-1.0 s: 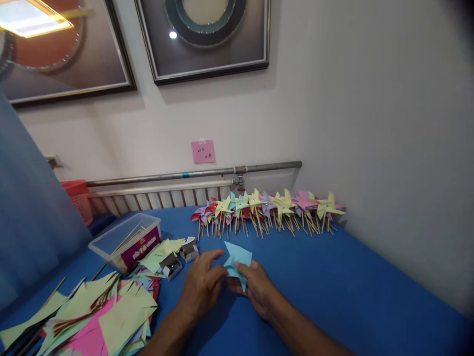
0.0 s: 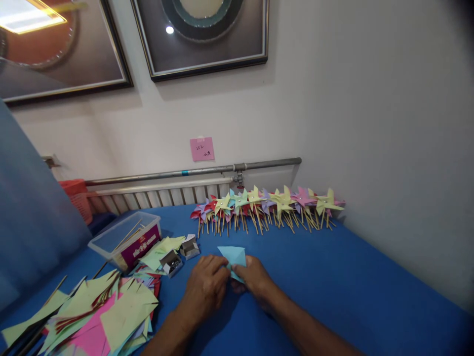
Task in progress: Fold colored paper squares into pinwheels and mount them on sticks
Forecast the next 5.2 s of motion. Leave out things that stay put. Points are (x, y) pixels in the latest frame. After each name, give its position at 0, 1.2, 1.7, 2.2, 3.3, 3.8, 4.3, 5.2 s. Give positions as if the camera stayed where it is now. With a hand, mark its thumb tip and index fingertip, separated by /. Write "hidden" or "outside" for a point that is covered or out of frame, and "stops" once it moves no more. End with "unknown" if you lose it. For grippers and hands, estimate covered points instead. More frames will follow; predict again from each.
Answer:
light blue paper pinwheel: (234, 261) (233, 260) (231, 259) (229, 264) (225, 265) (222, 263) (221, 266) (223, 267)
left hand: (223, 274)/(230, 277) (226, 268)/(228, 272) (222, 263)/(221, 270) (227, 268)/(218, 265) (226, 270)/(218, 270) (221, 265)/(211, 267) unknown
right hand: (229, 266)/(228, 264) (228, 264)/(226, 263) (226, 265)/(225, 267) (223, 270)/(225, 278) (223, 270)/(221, 272) (231, 264)/(226, 243) (228, 268)/(223, 267) (220, 269)/(219, 263)

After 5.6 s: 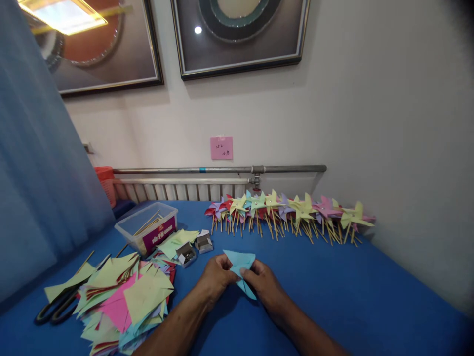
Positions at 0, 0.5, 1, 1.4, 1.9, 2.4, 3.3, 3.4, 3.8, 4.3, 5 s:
left hand: (244, 278)/(238, 270) (244, 276)/(237, 269) (243, 271)/(236, 264) (244, 267)/(237, 265) (242, 265)/(235, 269) (242, 264)/(235, 269) (241, 264)/(232, 269) (241, 264)/(232, 268) (243, 265)/(232, 267) (236, 264)/(229, 267) (240, 267)/(233, 269)
right hand: (238, 267)/(232, 262) (240, 267)/(234, 265) (239, 267)/(235, 265) (238, 266)/(234, 266) (237, 264)/(235, 266) (237, 263)/(235, 265) (241, 260)/(245, 271) (241, 260)/(245, 271) (240, 259)/(235, 261) (245, 263)/(242, 252) (241, 273)/(243, 268)

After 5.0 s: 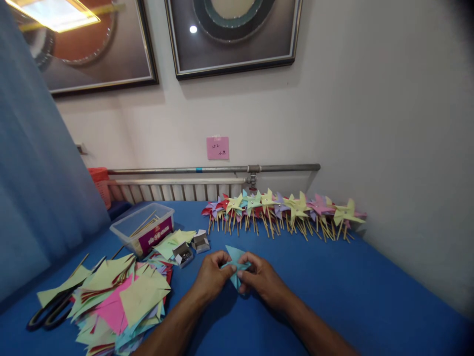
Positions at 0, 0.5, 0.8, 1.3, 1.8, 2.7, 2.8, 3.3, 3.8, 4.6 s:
right hand: (237, 271)/(239, 266) (238, 280)/(242, 274) (239, 279)/(240, 276) (236, 268)/(240, 273) (234, 270)/(243, 275) (237, 274)/(242, 274) (236, 273)/(242, 273) (237, 273)/(239, 268) (240, 270)/(246, 274) (243, 254)/(243, 254)

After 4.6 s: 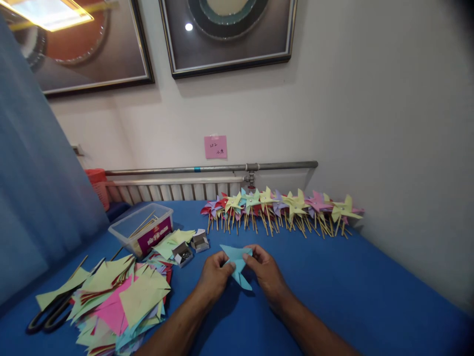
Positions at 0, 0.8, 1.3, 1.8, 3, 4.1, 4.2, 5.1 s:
light blue paper pinwheel: (238, 263) (233, 267) (236, 261) (236, 258) (237, 276) (240, 270) (241, 270) (236, 267)
left hand: (237, 263)/(231, 267) (235, 266)/(229, 269) (234, 262)/(228, 266) (240, 261)/(232, 265) (230, 265)/(237, 267) (231, 268)/(238, 268) (231, 269)/(239, 269) (234, 265)/(231, 255)
right hand: (242, 252)/(242, 252) (241, 261)/(240, 266) (247, 246)/(245, 243) (234, 259)/(233, 260) (232, 269)/(233, 274) (237, 261)/(236, 268) (237, 262)/(235, 268) (233, 263)/(231, 263)

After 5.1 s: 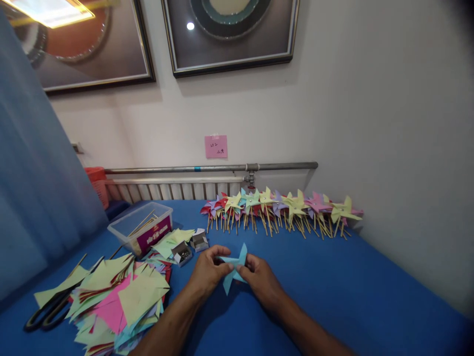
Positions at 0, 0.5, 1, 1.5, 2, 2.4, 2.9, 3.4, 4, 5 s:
left hand: (234, 265)/(230, 255) (236, 268)/(232, 257) (224, 255)/(224, 253) (182, 250)/(186, 254) (181, 254)/(185, 258) (181, 252)/(183, 257) (180, 253)/(182, 258) (181, 256)/(183, 260) (178, 247)/(178, 248) (213, 253)/(218, 256)
right hand: (232, 263)/(230, 262) (232, 265)/(228, 261) (236, 262)/(236, 263) (238, 263)/(237, 264) (238, 264)/(237, 265) (239, 265)/(239, 267) (239, 265)/(237, 266) (238, 264)/(236, 265) (238, 263)/(237, 265) (242, 256)/(242, 256)

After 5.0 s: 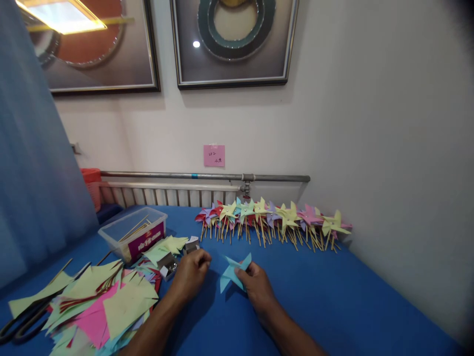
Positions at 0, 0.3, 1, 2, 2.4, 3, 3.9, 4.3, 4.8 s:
left hand: (205, 262)/(211, 265) (228, 277)/(233, 287) (225, 272)/(232, 274) (227, 270)/(229, 273) (226, 270)/(229, 273) (225, 268)/(226, 275) (228, 268)/(222, 271) (228, 271)/(221, 276) (227, 274)/(220, 278)
right hand: (235, 266)/(234, 266) (233, 266)/(231, 266) (232, 265)/(234, 264) (229, 266)/(231, 266) (228, 267)/(230, 266) (226, 268)/(228, 268) (226, 268)/(227, 268) (226, 270)/(228, 270) (225, 273)/(226, 272)

